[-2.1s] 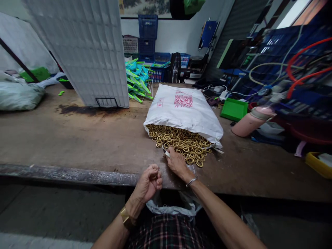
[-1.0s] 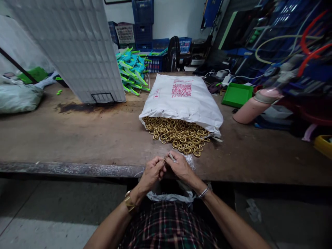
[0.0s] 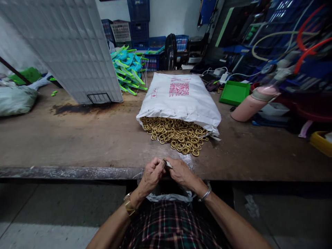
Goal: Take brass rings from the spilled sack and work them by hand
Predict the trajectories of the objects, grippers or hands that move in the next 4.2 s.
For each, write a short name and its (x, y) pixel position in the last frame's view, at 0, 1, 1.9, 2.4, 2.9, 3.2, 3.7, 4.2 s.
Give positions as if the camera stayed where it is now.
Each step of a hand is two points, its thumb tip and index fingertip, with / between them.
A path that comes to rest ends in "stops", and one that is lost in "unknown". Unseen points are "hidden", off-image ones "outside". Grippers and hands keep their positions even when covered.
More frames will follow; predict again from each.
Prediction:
small white-handled knife: (169, 164) (173, 148) (170, 157) (165, 164) (165, 162) (165, 161) (163, 160) (170, 146)
brass ring: (164, 164) (153, 173) hidden hidden hidden hidden hidden hidden
left hand: (164, 162)/(163, 169) (157, 159)/(157, 164) (163, 161)/(162, 165) (162, 160)/(161, 165) (161, 159)/(160, 165) (161, 160)/(160, 166) (163, 164)/(162, 170) (154, 159)/(157, 160)
right hand: (171, 169)/(165, 167) (172, 150)/(170, 151) (163, 157)/(166, 163) (168, 167)/(164, 167) (169, 167)/(164, 165) (169, 166)/(163, 164) (167, 164)/(164, 165) (172, 148)/(172, 145)

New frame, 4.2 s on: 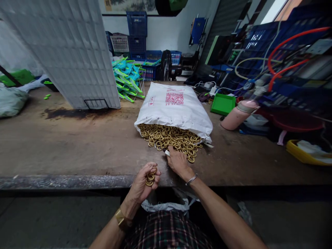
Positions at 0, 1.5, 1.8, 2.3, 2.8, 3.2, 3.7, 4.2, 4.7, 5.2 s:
small white-handled knife: (167, 152) (167, 161) (161, 168) (161, 158) (156, 145) (159, 147) (162, 158) (166, 159) (163, 168) (169, 159)
handful of brass rings: (150, 179) (154, 178) (152, 178) (149, 177) (146, 177) (144, 172) (148, 174) (152, 177) (154, 179) (156, 180)
brass ring: hidden hidden hidden hidden hidden hidden (154, 162) (158, 164) (160, 167) (162, 167)
left hand: (153, 165)/(155, 166) (158, 166)/(158, 171) (157, 165)/(157, 170) (158, 168)/(157, 174) (148, 164)/(151, 166) (147, 159)/(147, 164) (153, 158)/(153, 162) (157, 163)/(157, 167) (161, 164)/(159, 169) (160, 166)/(160, 172)
right hand: (169, 154)/(169, 151) (162, 162)/(162, 168) (164, 172)/(159, 172) (164, 162)/(161, 161) (160, 146)/(159, 143) (160, 148)/(159, 146) (156, 159)/(156, 162) (160, 159)/(160, 164) (166, 172)/(161, 172) (171, 162)/(169, 159)

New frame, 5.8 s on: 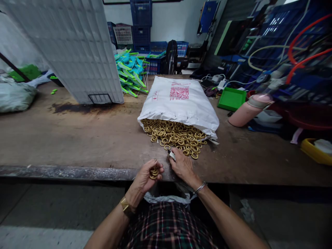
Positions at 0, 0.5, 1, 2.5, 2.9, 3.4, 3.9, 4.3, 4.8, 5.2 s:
small white-handled knife: (172, 155) (169, 160) (171, 158) (167, 167) (166, 150) (165, 148) (167, 159) (169, 155) (169, 159) (163, 163)
brass ring: hidden (161, 166) (161, 169) (179, 167) (172, 164) hidden hidden hidden hidden hidden
left hand: (157, 160)/(157, 164) (164, 162)/(163, 166) (162, 165)/(165, 168) (166, 166)/(163, 172) (160, 162)/(161, 169) (154, 162)/(155, 166) (159, 160)/(160, 162) (161, 161)/(161, 165) (160, 161)/(159, 165) (159, 160)/(159, 166)
right hand: (172, 156)/(170, 153) (166, 161)/(164, 163) (165, 159)/(166, 168) (172, 171)/(165, 167) (168, 153)/(168, 149) (165, 150)/(168, 145) (161, 158)/(163, 161) (162, 158)/(164, 164) (165, 160)/(164, 164) (165, 168)/(161, 166)

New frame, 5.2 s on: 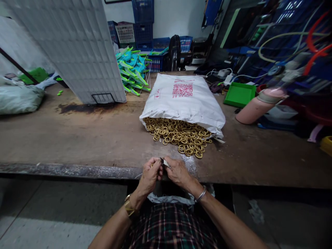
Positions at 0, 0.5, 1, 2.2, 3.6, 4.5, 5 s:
small white-handled knife: (165, 163) (165, 148) (164, 143) (170, 157) (165, 145) (169, 148) (170, 155)
handful of brass rings: (157, 174) (156, 175) (151, 173) hidden (154, 175) (152, 166) (155, 166)
brass ring: hidden hidden hidden (165, 144) hidden (163, 150) (162, 157)
left hand: (161, 160)/(161, 165) (159, 161)/(160, 166) (153, 160)/(156, 163) (162, 162)/(163, 165) (157, 160)/(159, 166) (155, 155)/(153, 157) (157, 153)/(158, 157)
right hand: (168, 167)/(163, 166) (168, 152)/(166, 148) (168, 145)/(167, 144) (163, 158)/(166, 163) (169, 149)/(167, 146) (166, 148)/(166, 150) (165, 155)/(163, 154)

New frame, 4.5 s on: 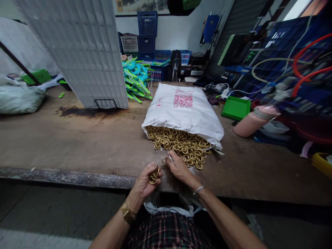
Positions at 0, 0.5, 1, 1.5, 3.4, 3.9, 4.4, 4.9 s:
small white-handled knife: (170, 158) (171, 165) (173, 167) (173, 165) (176, 165) (186, 173) (182, 175) (182, 172)
brass ring: (164, 160) (164, 167) (166, 169) (166, 171) hidden hidden hidden hidden
left hand: (157, 165)/(155, 167) (159, 163)/(160, 167) (164, 167)/(163, 171) (165, 169)/(164, 174) (169, 196)/(166, 194) (175, 187)/(172, 178) (178, 179)/(175, 182) (178, 180)/(176, 184)
right hand: (167, 158)/(167, 160) (167, 165)/(165, 164) (167, 166)/(167, 169) (167, 166)/(168, 170) (181, 168)/(178, 166) (179, 173)/(181, 179) (176, 175)/(179, 181) (176, 173)/(178, 180)

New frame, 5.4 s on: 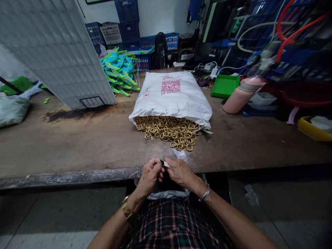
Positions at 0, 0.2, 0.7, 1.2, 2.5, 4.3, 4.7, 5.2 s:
small white-handled knife: (166, 164) (166, 164) (173, 145) (170, 147) (161, 160) (165, 142) (173, 145) (169, 149)
brass ring: hidden hidden hidden (165, 150) (156, 159) hidden hidden hidden
brass ring: hidden hidden hidden hidden hidden hidden (166, 148) (159, 154)
left hand: (163, 162)/(162, 166) (163, 162)/(161, 167) (160, 161)/(160, 165) (156, 156)/(156, 157) (156, 157)/(157, 162) (157, 158)/(154, 164) (149, 156)/(151, 155) (158, 152)/(159, 155)
right hand: (169, 168)/(165, 167) (170, 168)/(165, 166) (175, 148)/(175, 144) (168, 149)/(167, 150) (165, 164)/(160, 164) (160, 143)/(165, 146) (164, 145)/(165, 149) (160, 151)/(162, 155)

